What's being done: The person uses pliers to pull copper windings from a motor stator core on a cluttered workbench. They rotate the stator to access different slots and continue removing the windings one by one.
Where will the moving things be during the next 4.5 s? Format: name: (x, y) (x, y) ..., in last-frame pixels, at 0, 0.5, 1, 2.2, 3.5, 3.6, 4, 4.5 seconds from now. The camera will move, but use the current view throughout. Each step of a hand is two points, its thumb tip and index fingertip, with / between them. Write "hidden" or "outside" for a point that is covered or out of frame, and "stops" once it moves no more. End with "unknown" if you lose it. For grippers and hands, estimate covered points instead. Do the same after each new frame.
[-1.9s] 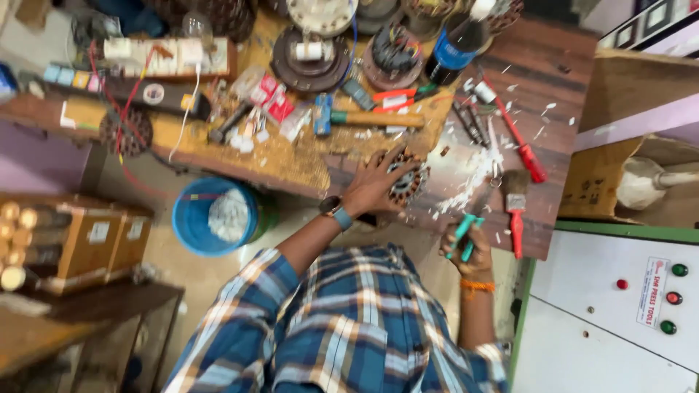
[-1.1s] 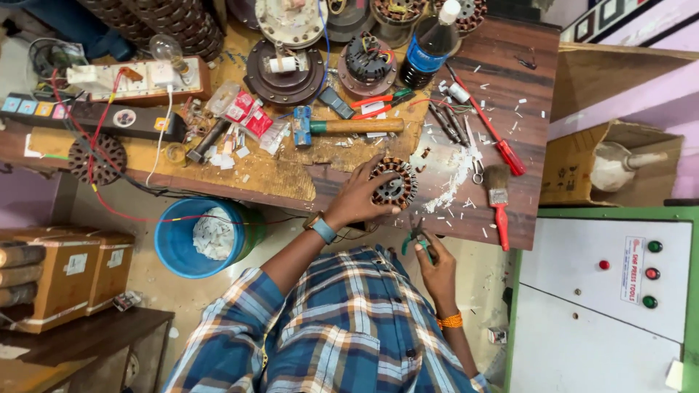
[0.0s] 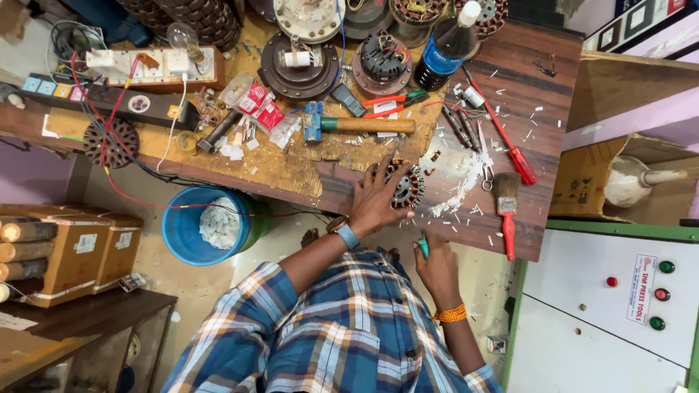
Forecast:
round motor stator with copper windings: (402, 186) (399, 191) (403, 192) (404, 185) (401, 192) (400, 194) (395, 199) (398, 209)
teal-handled long-nose pliers: (421, 241) (443, 229) (447, 226) (416, 235) (409, 246) (419, 248) (412, 248) (435, 261)
left hand: (411, 220)/(408, 166) (398, 230)/(409, 172) (401, 229)/(415, 171) (413, 218)/(415, 164) (396, 231)/(410, 170) (396, 233)/(408, 171) (395, 235)/(402, 175) (383, 240)/(420, 203)
right hand: (416, 243)/(423, 232) (448, 229)/(430, 231) (443, 219)/(454, 208) (417, 248)/(422, 231) (396, 253)/(391, 252) (416, 259)/(420, 232) (402, 254)/(401, 255) (427, 255)/(425, 261)

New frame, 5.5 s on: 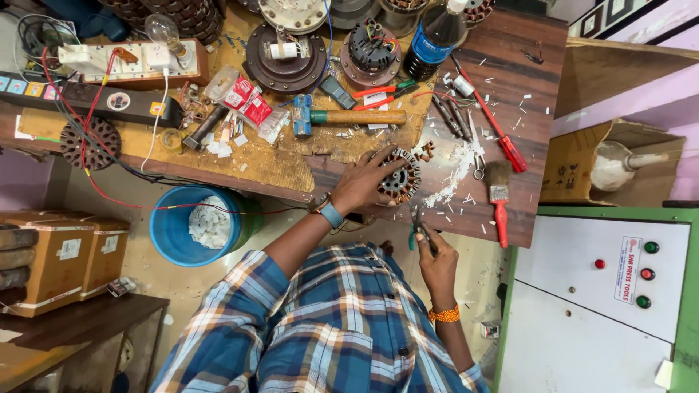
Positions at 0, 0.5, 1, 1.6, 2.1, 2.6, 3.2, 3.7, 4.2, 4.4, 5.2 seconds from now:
teal-handled long-nose pliers: (417, 229) (423, 228) (417, 226) (443, 225) (442, 215) (428, 233) (425, 227) (438, 218) (422, 233) (465, 219) (438, 227)
left hand: (390, 207)/(406, 162) (416, 212)/(408, 160) (402, 212)/(407, 160) (380, 208)/(414, 163) (398, 216)/(414, 159) (407, 182)/(410, 167) (420, 210)/(411, 149) (417, 203)/(409, 151) (408, 214)/(413, 156) (406, 216)/(412, 158) (410, 209)/(419, 160)
right hand: (419, 234)/(425, 223) (417, 229)/(421, 213) (413, 232)/(419, 223) (444, 213)/(434, 217) (444, 222)/(450, 208) (425, 239)/(433, 224) (420, 229)/(427, 211) (438, 230)/(447, 209) (426, 238)/(414, 243) (457, 220)/(440, 220) (439, 234)/(445, 220)

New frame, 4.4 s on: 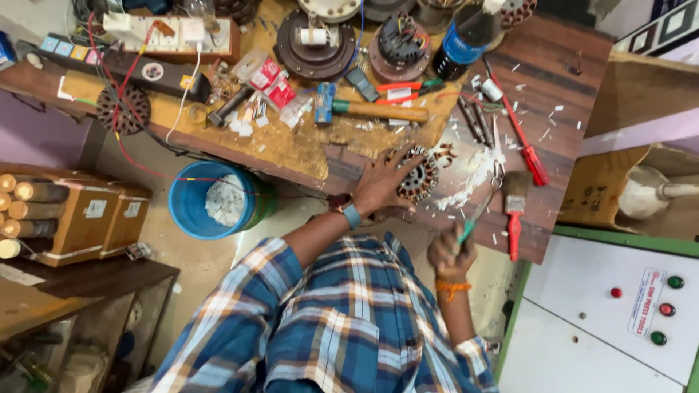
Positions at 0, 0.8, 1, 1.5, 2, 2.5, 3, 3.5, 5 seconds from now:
teal-handled long-nose pliers: (470, 225) (441, 230) (430, 230) (434, 234) (433, 232) (435, 233) (432, 228) (475, 211) (445, 227)
left hand: (410, 215)/(422, 157) (414, 208)/(429, 160) (422, 197)/(428, 149) (420, 183)/(424, 155) (422, 189)/(425, 157) (427, 222)/(430, 160) (420, 211)/(427, 155) (406, 208)/(426, 157) (433, 206)/(438, 152)
right hand: (462, 225)/(444, 223) (440, 237)/(449, 224) (429, 241)/(439, 227) (432, 240)/(440, 223) (428, 237)/(437, 219) (429, 235)/(438, 219) (424, 237)/(431, 231) (480, 213)/(459, 210) (439, 235)/(459, 220)

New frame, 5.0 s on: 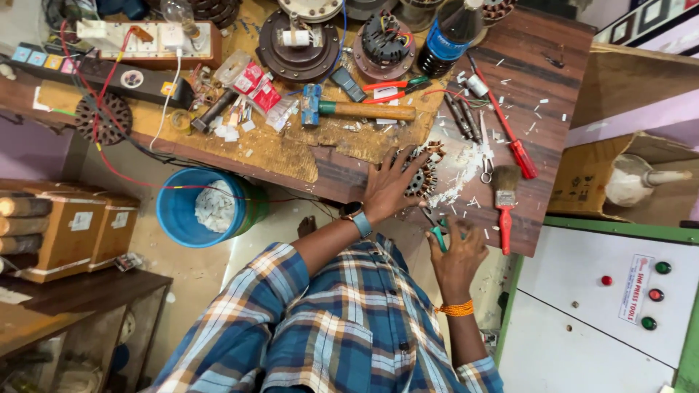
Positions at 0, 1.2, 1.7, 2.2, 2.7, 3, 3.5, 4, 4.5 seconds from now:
teal-handled long-nose pliers: (436, 227) (439, 208) (434, 231) (432, 221) (429, 227) (455, 237) (435, 199) (478, 215) (478, 215)
left hand: (423, 206)/(426, 152) (407, 214)/(432, 154) (413, 212)/(422, 158) (416, 216)/(423, 157) (414, 214)/(423, 160) (400, 218)/(425, 158) (406, 212)/(419, 157) stops
right hand: (430, 235)/(449, 219) (446, 197)/(447, 194) (436, 239)/(442, 227) (431, 228)/(437, 214) (419, 233)/(427, 234) (453, 224)/(429, 227) (440, 179)/(440, 192) (494, 179)/(501, 171) (476, 139)/(475, 133)

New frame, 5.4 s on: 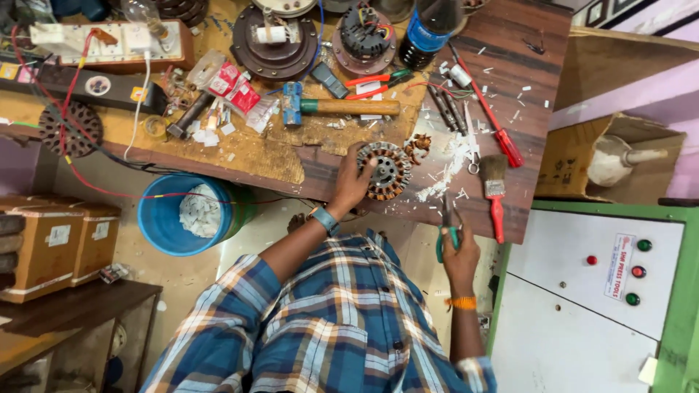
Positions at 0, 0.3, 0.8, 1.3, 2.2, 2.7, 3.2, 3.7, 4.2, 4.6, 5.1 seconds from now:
teal-handled long-nose pliers: (447, 226) (413, 226) (416, 220) (417, 218) (430, 197) (410, 228) (408, 230) (398, 229) (426, 210) (435, 196) (410, 222)
left hand: (379, 158)/(365, 138) (384, 146)/(378, 135) (405, 191)/(387, 140) (396, 206)/(389, 143) (379, 208)/(405, 149) (386, 208)/(394, 143) (400, 203)/(396, 138) (381, 215)/(399, 149) (369, 212)/(401, 156) (392, 208)/(393, 147) (389, 172)/(387, 131)
right hand: (444, 230)/(459, 214) (408, 230)/(417, 211) (415, 223)/(415, 202) (412, 222)/(417, 213) (436, 187)/(434, 182) (407, 236)/(415, 219) (402, 227)/(408, 209) (398, 237)/(389, 241) (417, 202)/(419, 212) (436, 199)/(443, 186) (406, 228)/(416, 213)

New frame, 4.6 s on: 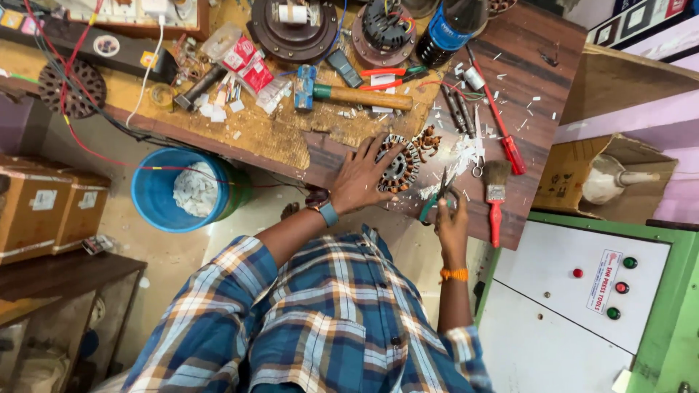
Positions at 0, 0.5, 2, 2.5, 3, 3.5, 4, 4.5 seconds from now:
teal-handled long-nose pliers: (439, 195) (412, 219) (423, 194) (411, 222) (411, 220) (413, 219) (410, 218) (443, 202)
left hand: (396, 203)/(403, 143) (397, 167)/(398, 126) (377, 200)/(415, 150) (408, 191)/(398, 128) (409, 174)/(388, 120) (416, 195)/(407, 130) (404, 199)/(410, 144) (388, 207)/(411, 147)
right hand: (439, 199)/(446, 187) (407, 225)/(418, 210) (429, 174)/(434, 174) (419, 229)/(418, 222) (416, 229)/(420, 221) (407, 224)/(419, 210) (403, 224)/(409, 221) (450, 200)/(434, 204)

